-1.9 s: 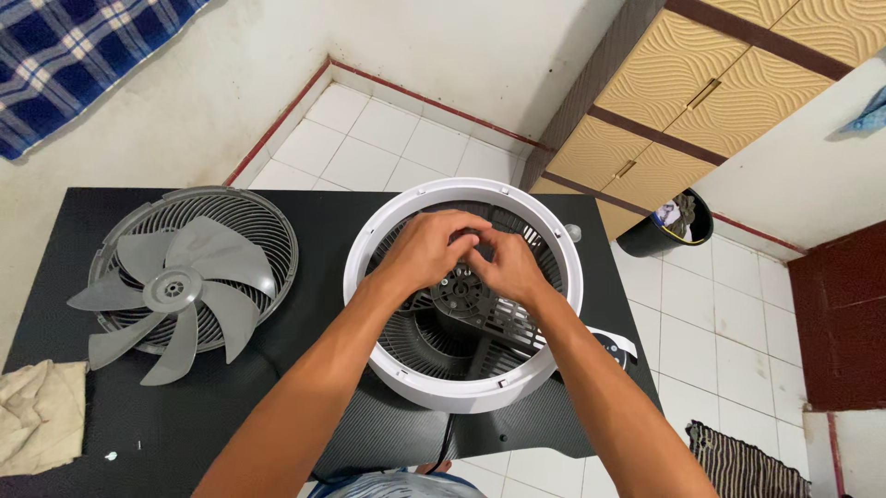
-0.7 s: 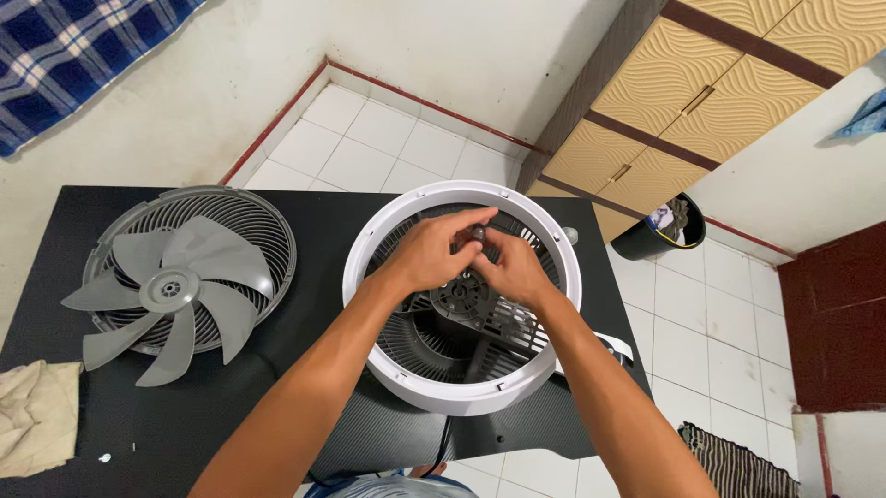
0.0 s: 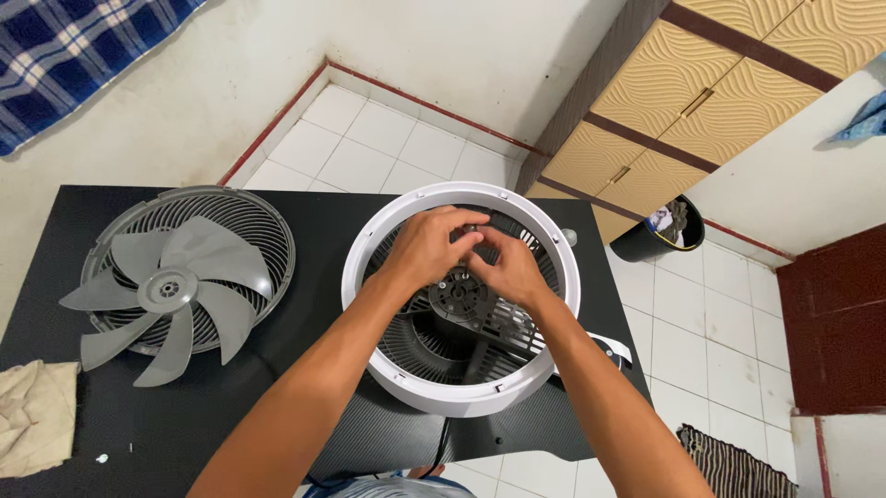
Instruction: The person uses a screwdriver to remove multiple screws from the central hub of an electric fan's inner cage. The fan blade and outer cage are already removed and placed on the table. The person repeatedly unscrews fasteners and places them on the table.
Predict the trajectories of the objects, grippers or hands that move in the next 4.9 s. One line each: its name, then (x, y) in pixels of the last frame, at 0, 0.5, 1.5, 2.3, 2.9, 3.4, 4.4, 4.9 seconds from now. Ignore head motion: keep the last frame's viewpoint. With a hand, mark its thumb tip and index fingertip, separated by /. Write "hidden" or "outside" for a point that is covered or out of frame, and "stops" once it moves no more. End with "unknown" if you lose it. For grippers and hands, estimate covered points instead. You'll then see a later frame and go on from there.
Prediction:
screwdriver with translucent handle: (469, 235) (472, 238) (467, 237) (457, 244) (347, 186) (61, 380) outside (97, 487)
small screw with white washer: hidden hidden hidden hidden (379, 226) (172, 388) hidden hidden
left hand: (479, 238)/(485, 219) (473, 241)/(486, 218) (471, 234)/(481, 211) (468, 232)/(466, 212) (351, 168)/(339, 132) (61, 373)/(32, 360) outside (89, 474)/(83, 475)
right hand: (464, 256)/(469, 234) (469, 252)/(466, 241) (460, 253)/(463, 234) (463, 278)/(465, 270) (389, 238)/(395, 231) (203, 384)/(205, 372) (219, 426)/(214, 422) (202, 432)/(195, 427)

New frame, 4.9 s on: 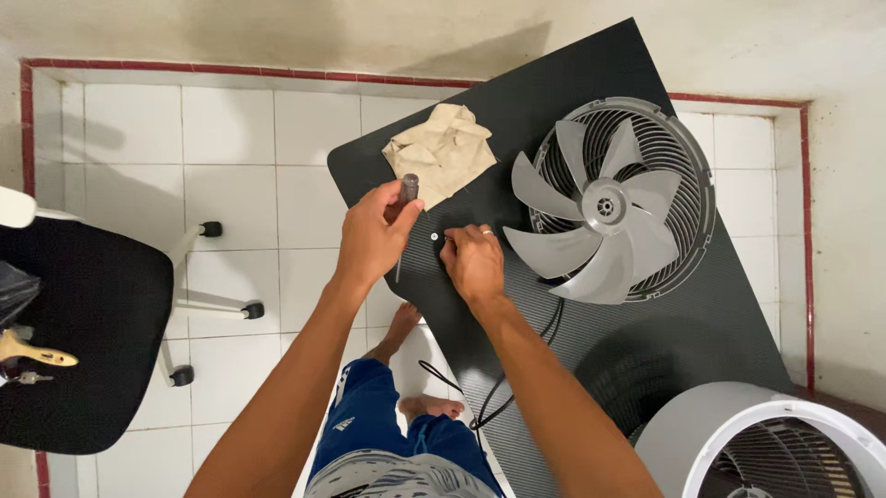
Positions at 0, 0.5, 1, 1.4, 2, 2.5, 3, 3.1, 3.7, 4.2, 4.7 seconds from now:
screwdriver with translucent handle: (407, 213) (422, 218) (491, 202) (776, 394) (809, 496) (795, 486) (797, 495) outside outside outside outside
small screw with white washer: hidden (439, 238) (449, 235) (458, 231) stops
left hand: (419, 204)/(409, 191) (437, 215)/(426, 205) (508, 192)/(496, 176) (831, 408)/(827, 382) outside/(829, 485) outside/(817, 480) outside outside outside outside outside
right hand: (448, 244)/(449, 235) (446, 242)/(449, 236) (504, 225)/(503, 213) (781, 405)/(772, 381) outside/(792, 493) outside/(779, 483) outside/(777, 486) outside/(776, 487) outside/(765, 487) outside/(769, 489) outside

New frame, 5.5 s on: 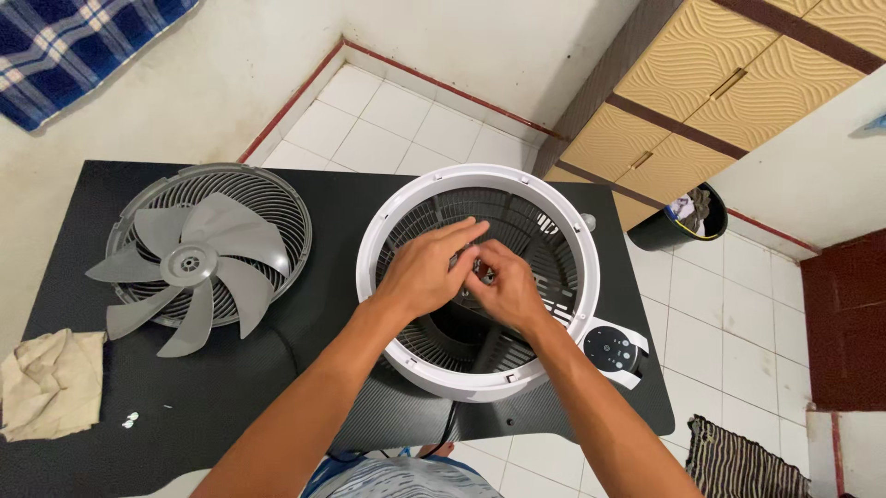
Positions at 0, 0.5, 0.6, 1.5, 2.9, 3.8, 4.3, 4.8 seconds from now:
screwdriver with translucent handle: (475, 257) (476, 259) (475, 256) (471, 251) (464, 251) (463, 252) (464, 252) (456, 253)
left hand: (475, 249)/(483, 224) (478, 256)/(495, 232) (479, 256)/(489, 233) (478, 260)/(488, 230) (470, 256)/(478, 233) (475, 254)/(473, 231) (473, 260)/(475, 228) (463, 262)/(466, 237)

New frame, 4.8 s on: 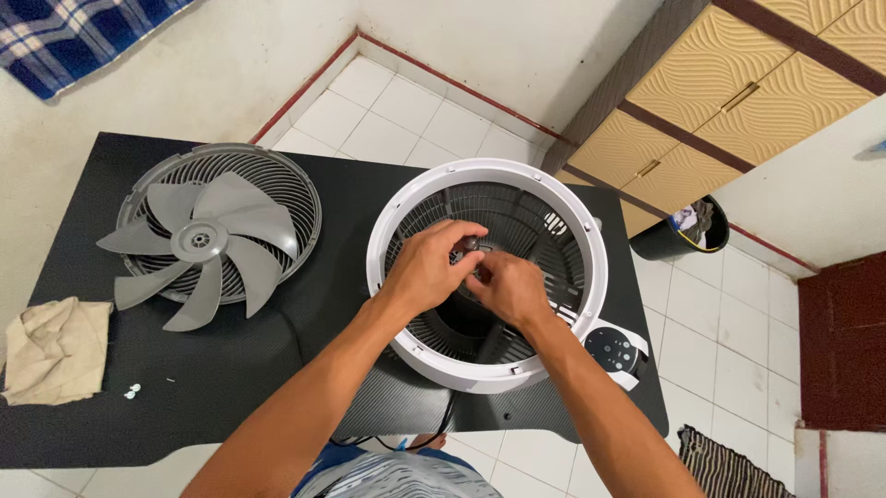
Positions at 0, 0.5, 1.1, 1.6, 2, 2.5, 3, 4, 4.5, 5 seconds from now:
screwdriver with translucent handle: (469, 248) (469, 256) (464, 246) (353, 215) (150, 327) (154, 470) (166, 454) (390, 175) (469, 216) (465, 218)
small screw with white washer: hidden hidden (472, 278) (389, 195) (172, 288) (166, 411) (155, 407) (129, 396) stops
left hand: (478, 255)/(481, 231) (482, 249)/(487, 218) (485, 226)/(488, 197) (381, 208)/(378, 173) (168, 304)/(164, 295) (171, 416)/(164, 414) (176, 409)/(174, 408) (366, 179)/(369, 129) (470, 213)/(484, 188) (462, 215)/(477, 190)
right hand: (468, 278)/(477, 269) (470, 294)/(479, 286) (474, 283)/(479, 276) (410, 197)/(393, 201) (205, 282)/(199, 296) (192, 405)/(199, 401) (209, 425)/(205, 394) (392, 218)/(389, 205) (464, 243)/(470, 234) (462, 247)/(466, 238)

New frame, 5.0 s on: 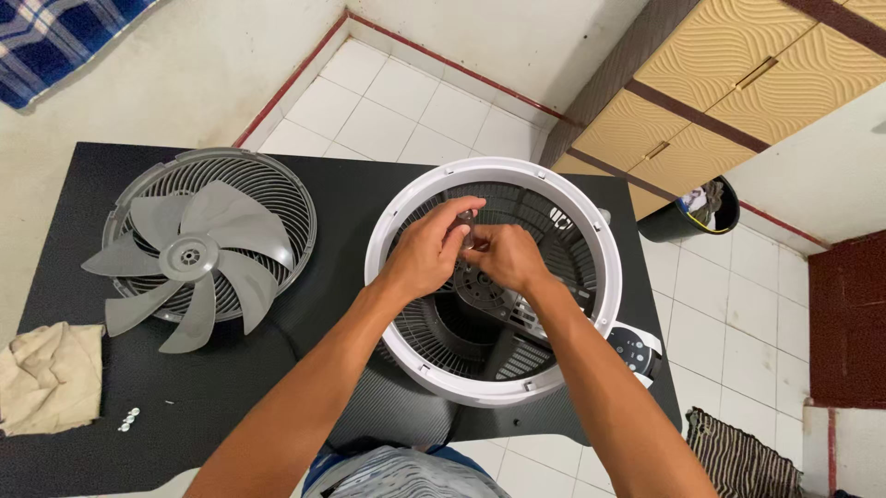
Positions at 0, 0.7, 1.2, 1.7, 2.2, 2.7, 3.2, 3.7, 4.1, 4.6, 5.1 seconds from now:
left hand: (464, 229)/(479, 201) (462, 230)/(486, 209) (471, 233)/(484, 206) (475, 232)/(477, 193) (482, 235)/(487, 200) (476, 231)/(486, 200) (474, 231)/(479, 208) (480, 234)/(480, 209) (480, 231)/(484, 210) (471, 230)/(472, 217) (480, 231)/(481, 209)
right hand: (464, 256)/(468, 246) (457, 257)/(468, 248) (464, 255)/(471, 237) (462, 250)/(466, 235) (465, 253)/(465, 235) (463, 254)/(465, 233) (460, 254)/(465, 233) (463, 247)/(472, 225) stops

